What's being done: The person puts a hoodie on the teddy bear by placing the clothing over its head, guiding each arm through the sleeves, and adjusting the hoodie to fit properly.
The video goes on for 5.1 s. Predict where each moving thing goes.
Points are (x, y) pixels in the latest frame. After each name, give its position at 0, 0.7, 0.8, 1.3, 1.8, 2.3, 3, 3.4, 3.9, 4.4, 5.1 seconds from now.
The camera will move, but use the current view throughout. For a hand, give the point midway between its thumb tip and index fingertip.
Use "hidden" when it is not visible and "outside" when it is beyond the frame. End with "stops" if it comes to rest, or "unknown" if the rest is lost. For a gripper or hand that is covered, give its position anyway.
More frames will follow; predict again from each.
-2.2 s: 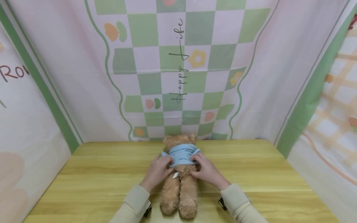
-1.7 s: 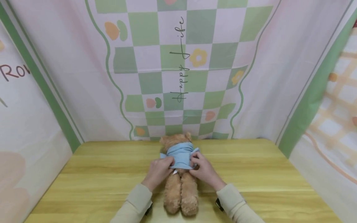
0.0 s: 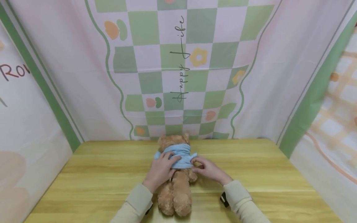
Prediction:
left hand: (187, 162) (188, 161) (189, 160) (191, 159) (174, 156) (185, 157) (179, 160) (180, 162) (179, 165) (177, 161) (180, 160)
right hand: (198, 167) (203, 166) (204, 166) (202, 161) (192, 159) stops

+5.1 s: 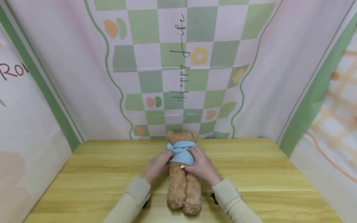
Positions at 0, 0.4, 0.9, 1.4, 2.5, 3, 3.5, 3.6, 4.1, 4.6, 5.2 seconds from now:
right hand: (193, 158) (194, 157) (192, 156) (192, 156) (196, 164) (198, 162) (196, 161) (196, 161) (193, 161) (190, 162) (187, 163)

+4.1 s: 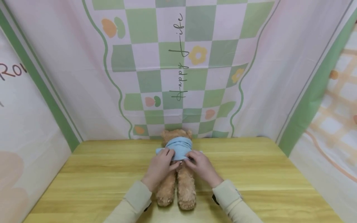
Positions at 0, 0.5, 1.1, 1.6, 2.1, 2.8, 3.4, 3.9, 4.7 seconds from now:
light blue toy hoodie: (178, 149) (178, 149) (177, 150) (178, 152) (180, 152) stops
left hand: (185, 159) (182, 159) (177, 162) (171, 162) (172, 158) (184, 148) (181, 156) (183, 152) (187, 156)
right hand: (192, 160) (190, 161) (187, 162) (188, 164) (194, 145) (192, 148) (195, 152) (202, 165) (199, 170)

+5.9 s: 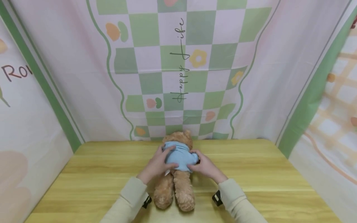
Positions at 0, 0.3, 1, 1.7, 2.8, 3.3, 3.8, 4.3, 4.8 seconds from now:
brown teddy bear: (177, 171) (178, 170) (184, 168) (187, 168) (175, 169) (178, 165) stops
light blue toy hoodie: (180, 155) (180, 154) (182, 152) (181, 156) (173, 158) (175, 156) (176, 152) (178, 153) (180, 154)
left hand: (185, 155) (184, 155) (185, 154) (181, 160) (173, 154) (172, 157) (179, 155) (186, 158) (188, 158)
right hand: (195, 158) (196, 156) (198, 152) (194, 149) (193, 164) (197, 157) (195, 153) (195, 156) (197, 158)

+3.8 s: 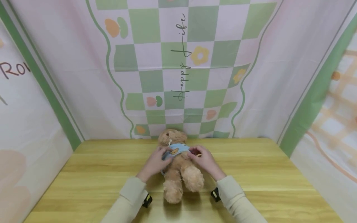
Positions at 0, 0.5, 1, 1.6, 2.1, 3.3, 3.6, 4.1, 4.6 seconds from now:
left hand: (180, 154) (187, 157) (189, 157) (183, 157) (187, 159) (192, 157) (193, 160) (194, 157) (190, 156)
right hand: (196, 152) (196, 155) (198, 157) (200, 159) (199, 157) (199, 154) (202, 158) (203, 156) (200, 155)

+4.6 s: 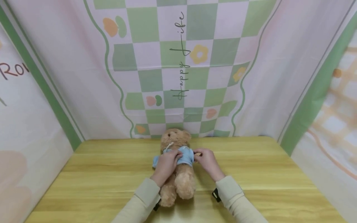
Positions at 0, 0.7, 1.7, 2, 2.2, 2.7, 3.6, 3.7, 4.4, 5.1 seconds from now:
brown teddy bear: (177, 164) (177, 165) (177, 165) (178, 165) (178, 165) (179, 165) (180, 164) (180, 164) (186, 164) (187, 165)
left hand: (190, 155) (188, 158) (189, 158) (190, 158) (189, 157) (191, 157) (186, 150) (184, 149) (173, 151) (173, 152)
right hand: (200, 154) (205, 154) (204, 151) (207, 149) (203, 150) (210, 150) (192, 153) (191, 155) (192, 158) (184, 159)

